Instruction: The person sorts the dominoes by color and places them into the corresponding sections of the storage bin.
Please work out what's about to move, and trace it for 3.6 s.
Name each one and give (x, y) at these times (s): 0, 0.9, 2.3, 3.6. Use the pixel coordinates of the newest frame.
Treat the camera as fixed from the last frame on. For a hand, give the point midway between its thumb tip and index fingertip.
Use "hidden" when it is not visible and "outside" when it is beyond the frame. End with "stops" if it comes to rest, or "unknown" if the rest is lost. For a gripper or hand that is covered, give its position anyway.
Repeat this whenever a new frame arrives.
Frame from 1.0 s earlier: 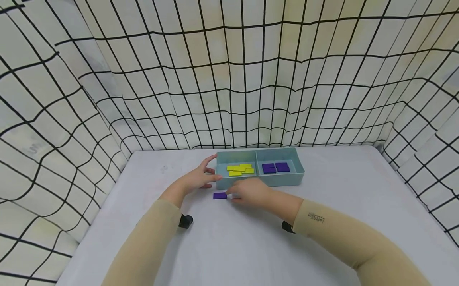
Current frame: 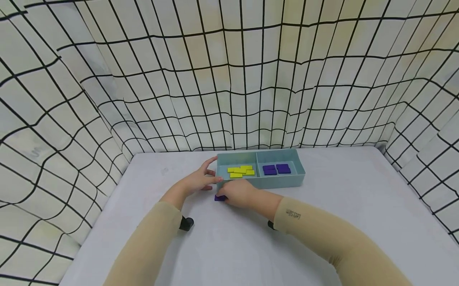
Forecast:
purple domino: (221, 198) (237, 193) (278, 167) hidden
right hand: (213, 199) (230, 195) (267, 168) (265, 164)

